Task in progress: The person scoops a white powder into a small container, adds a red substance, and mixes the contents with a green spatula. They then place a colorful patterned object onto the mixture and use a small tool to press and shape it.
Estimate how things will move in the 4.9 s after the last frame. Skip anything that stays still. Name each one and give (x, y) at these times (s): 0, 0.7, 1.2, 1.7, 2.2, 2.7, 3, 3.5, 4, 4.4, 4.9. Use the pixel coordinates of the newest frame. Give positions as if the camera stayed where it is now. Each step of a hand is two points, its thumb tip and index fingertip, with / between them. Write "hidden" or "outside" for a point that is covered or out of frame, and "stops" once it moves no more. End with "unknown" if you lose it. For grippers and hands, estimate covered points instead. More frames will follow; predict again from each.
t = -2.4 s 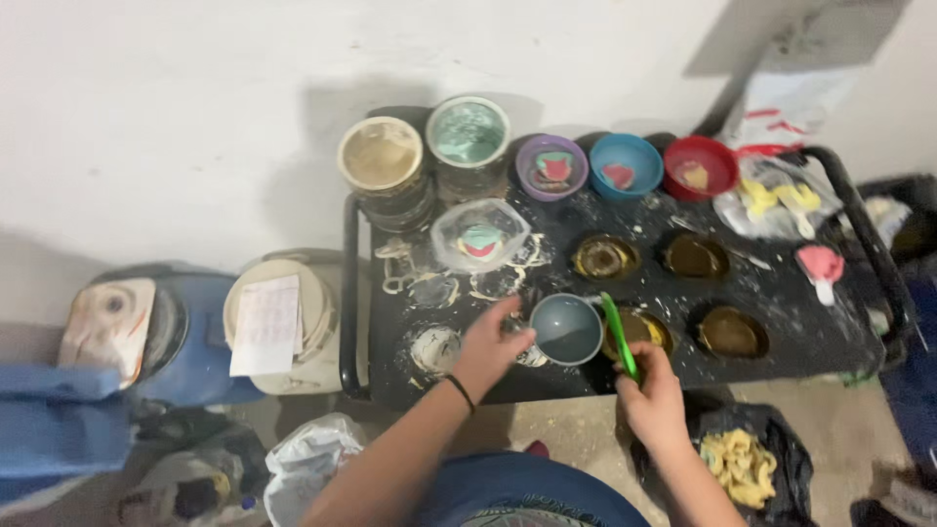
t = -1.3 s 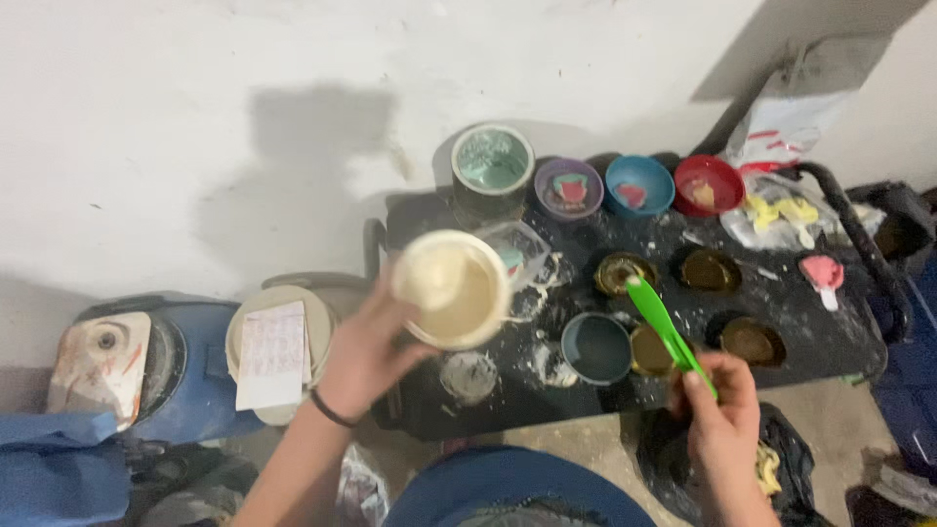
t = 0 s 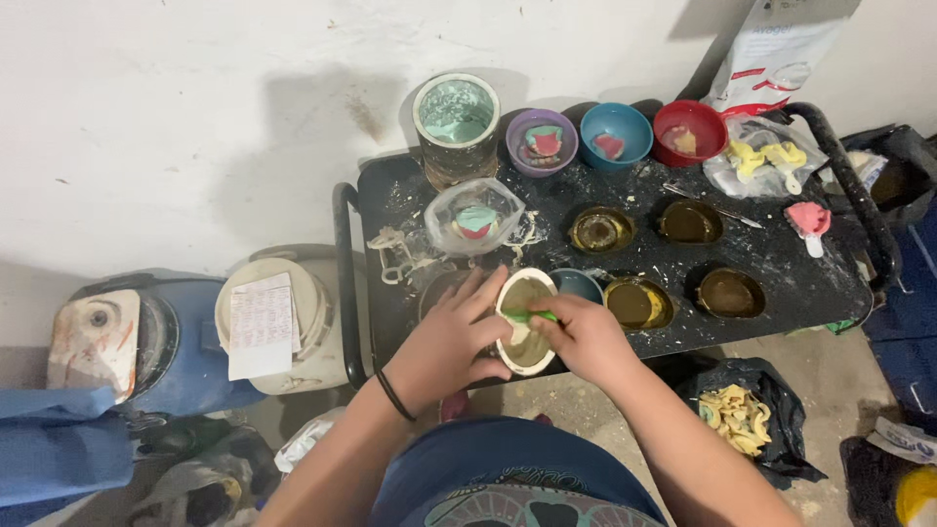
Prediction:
green spatula: (530, 316) (559, 322) (609, 301) (602, 309) (539, 321) (542, 334) (557, 327) (640, 298) (607, 311) (624, 304) (537, 337)
jar of cream-white powder: (505, 319) (508, 312) (506, 299) (502, 296) (509, 317) (508, 320) (509, 320) (498, 300) (498, 301) (503, 309) (509, 317)
left hand: (505, 377)/(504, 339) (520, 370)/(508, 337) (518, 356)/(505, 319) (506, 352)/(491, 317) (521, 378)/(517, 346) (522, 378)/(512, 353) (523, 381)/(514, 352) (506, 353)/(492, 325) (505, 355)/(492, 325) (512, 369)/(501, 336) (524, 376)/(516, 348)
right hand: (534, 320)/(528, 310) (578, 310)/(567, 307) (652, 292)/(640, 288) (611, 331)/(612, 314) (538, 327)/(532, 315) (561, 319)/(552, 317) (579, 317)/(569, 312) (682, 295)/(671, 289) (626, 328)/(622, 311) (667, 309)/(655, 296) (551, 325)/(538, 321)

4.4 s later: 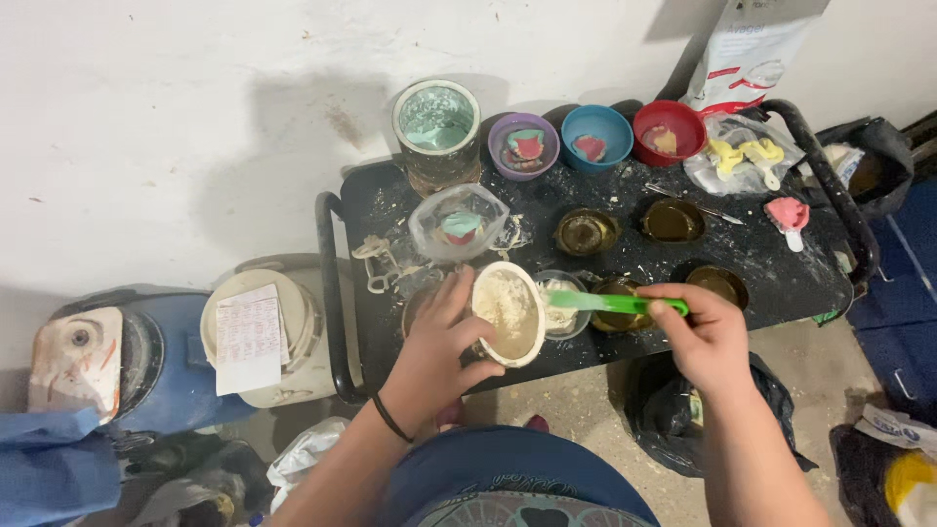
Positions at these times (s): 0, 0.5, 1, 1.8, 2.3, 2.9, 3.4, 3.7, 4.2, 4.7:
green spatula: (612, 303) (525, 341) (549, 326) (607, 306) (557, 310) (560, 326) (606, 307) (595, 310) (572, 329) (558, 324)
jar of cream-white powder: (492, 313) (498, 321) (497, 321) (491, 307) (500, 318) (502, 320) (477, 305) (440, 312) (320, 143) (352, 157)
left hand: (503, 373)/(490, 341) (515, 379)/(506, 351) (515, 380)/(504, 351) (500, 363)/(484, 333) (514, 375)/(501, 347) (519, 378)/(509, 350) (480, 359)/(467, 334) (437, 368)/(414, 351) (330, 182)/(299, 174) (365, 181)/(341, 175)
right hand: (654, 307)/(642, 295) (540, 327)/(527, 324) (575, 314)/(567, 309) (623, 321)/(616, 308) (574, 317)/(564, 303) (585, 312)/(577, 305) (615, 319)/(610, 306) (602, 320)/(600, 303) (580, 312)/(579, 315) (613, 226)/(619, 218)

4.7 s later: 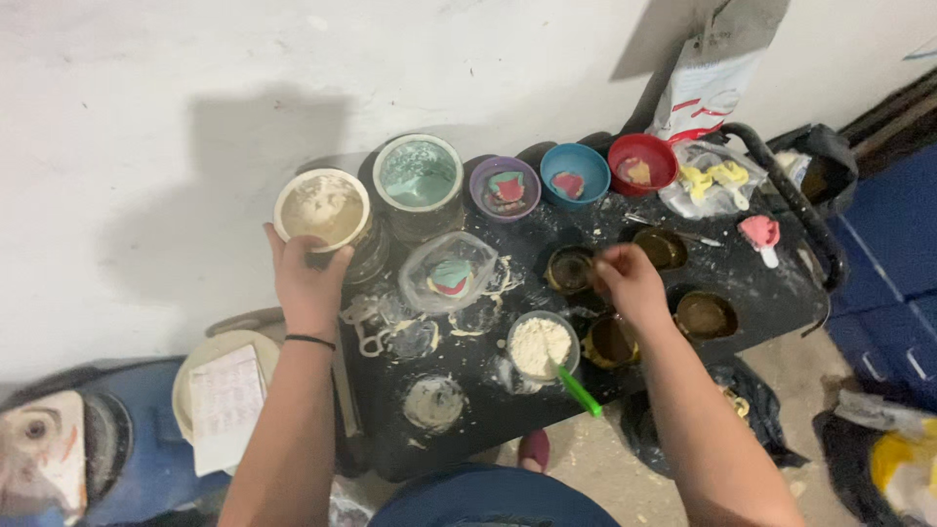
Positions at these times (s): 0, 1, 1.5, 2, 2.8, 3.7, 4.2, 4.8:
green spatula: (574, 385) (574, 385) (574, 385) (574, 385) (574, 385) (574, 385) (574, 385) (587, 368)
blue bowl with a pink dental mold: (574, 174) (635, 259) (626, 327) (619, 332) (620, 328) (607, 222) (580, 184) (580, 187)
left hand: (348, 248)/(321, 244) (524, 345)/(517, 320) (521, 365)/(504, 329) (523, 366)/(511, 325) (527, 362)/(515, 322) (517, 372)/(496, 329) (500, 384)/(485, 338) (552, 387)/(529, 305)
right hand: (601, 266)/(605, 257) (641, 311)/(659, 294) (633, 372)/(649, 358) (629, 378)/(647, 363) (631, 370)/(650, 358) (609, 262)/(629, 254) (581, 216)/(602, 209) (568, 374)/(562, 356)

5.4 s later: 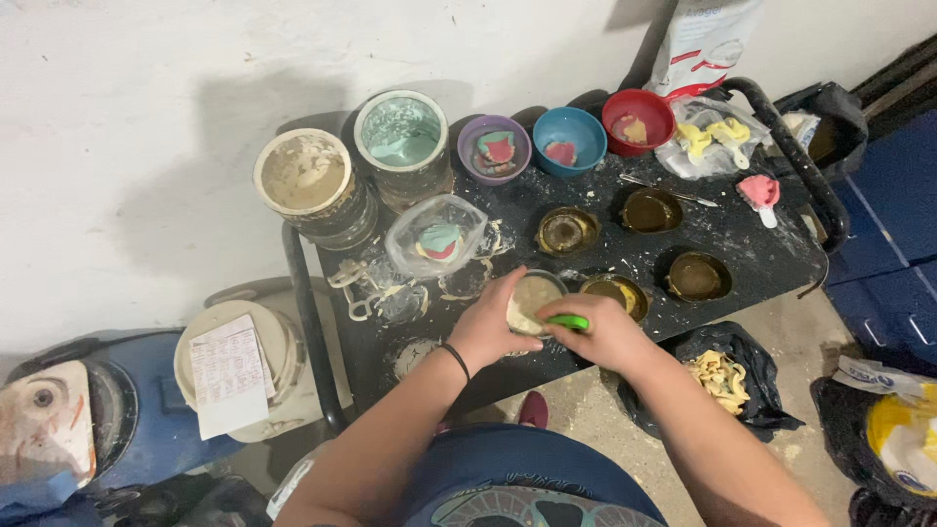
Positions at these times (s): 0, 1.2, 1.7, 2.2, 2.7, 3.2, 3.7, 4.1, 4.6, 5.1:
green spatula: (562, 321) (570, 292) (574, 297) (574, 306) (564, 316) (556, 313) (551, 301) (555, 310) (550, 305) (570, 322)
left hand: (546, 347)/(525, 269) (542, 338)/(523, 273) (543, 338)/(521, 271) (543, 337)/(523, 274) (542, 338)/(523, 273) (542, 339)/(522, 272) (543, 340)/(521, 274) (545, 338)/(523, 272) (544, 334)/(525, 278) (548, 353)/(505, 266)
right hand: (547, 331)/(542, 320) (553, 301)/(546, 294) (558, 308)/(551, 302) (556, 315)/(551, 310) (556, 327)/(543, 319) (540, 331)/(534, 322) (537, 311)/(528, 307) (541, 322)/(534, 317) (537, 316)/(528, 312) (608, 211)/(598, 179)

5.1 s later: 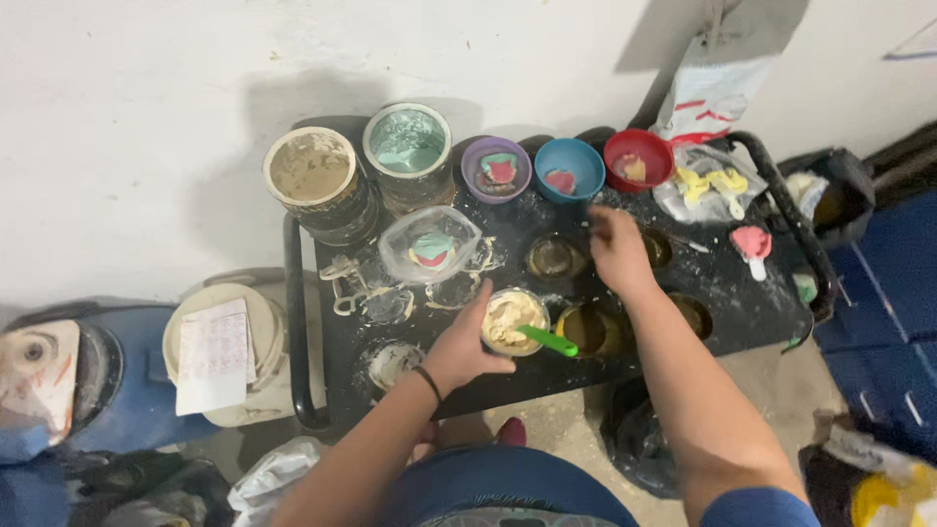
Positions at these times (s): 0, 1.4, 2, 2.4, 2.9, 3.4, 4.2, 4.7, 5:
green spatula: (543, 338) (543, 338) (543, 338) (543, 338) (543, 338) (543, 338) (544, 327) (549, 311) (539, 327)
blue bowl with a pink dental mold: (568, 170) (583, 308) (576, 306) (578, 307) (593, 224) (572, 176) stops
left hand: (518, 369)/(489, 279) (507, 352)/(490, 287) (508, 354)/(489, 288) (508, 354)/(489, 288) (511, 359)/(490, 288) (514, 362)/(488, 290) (522, 361)/(506, 284) stops
right hand: (597, 241)/(591, 209) (589, 350)/(606, 339) (584, 351)/(600, 340) (590, 350)/(604, 341) (593, 264)/(613, 258) (568, 208)/(590, 208) (531, 332)/(525, 320) (535, 318)/(528, 310) (518, 334)/(517, 326)

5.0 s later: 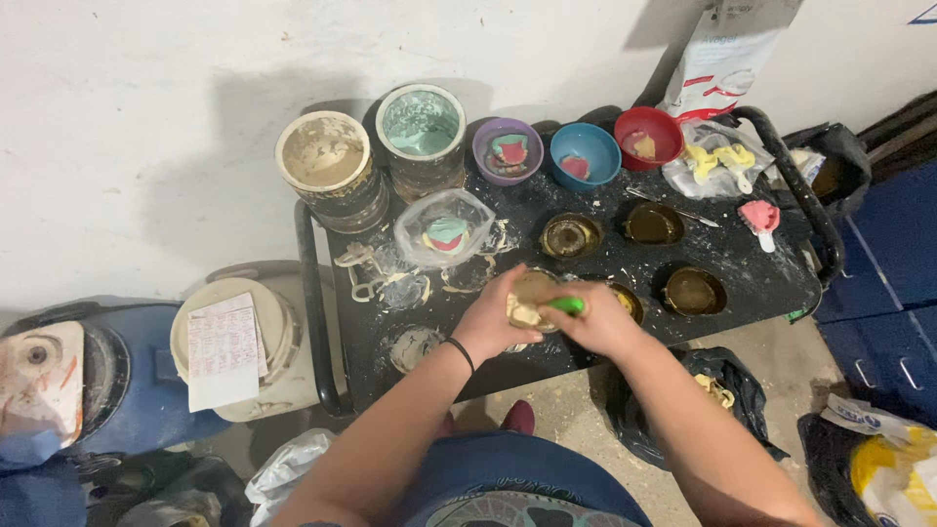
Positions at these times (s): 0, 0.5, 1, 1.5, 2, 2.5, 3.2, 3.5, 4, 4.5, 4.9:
green spatula: (561, 305) (568, 294) (561, 293) (548, 281) (555, 280) hidden hidden hidden hidden hidden (576, 309)
small gray mixing bowl: (534, 300) (535, 300) (533, 297) (549, 319) (534, 275) (542, 282) (544, 285) (548, 287) (558, 296) stops
left hand: (544, 339)/(523, 268) (545, 339)/(524, 267) (495, 297)/(517, 260) (535, 281)/(555, 268) (502, 247)/(515, 236) (510, 251)/(538, 249) (509, 252)/(538, 251) (517, 257)/(544, 260) (529, 265)/(553, 269) stops
right hand: (539, 313)/(536, 306) (543, 301)/(544, 295) (583, 295)/(577, 282) (581, 278)/(561, 268) (564, 293)/(585, 304) (579, 270)/(590, 280) (601, 280)/(606, 289) (606, 295)/(610, 302) (606, 283)/(615, 292) (593, 289)/(603, 301) (604, 312)/(608, 327)

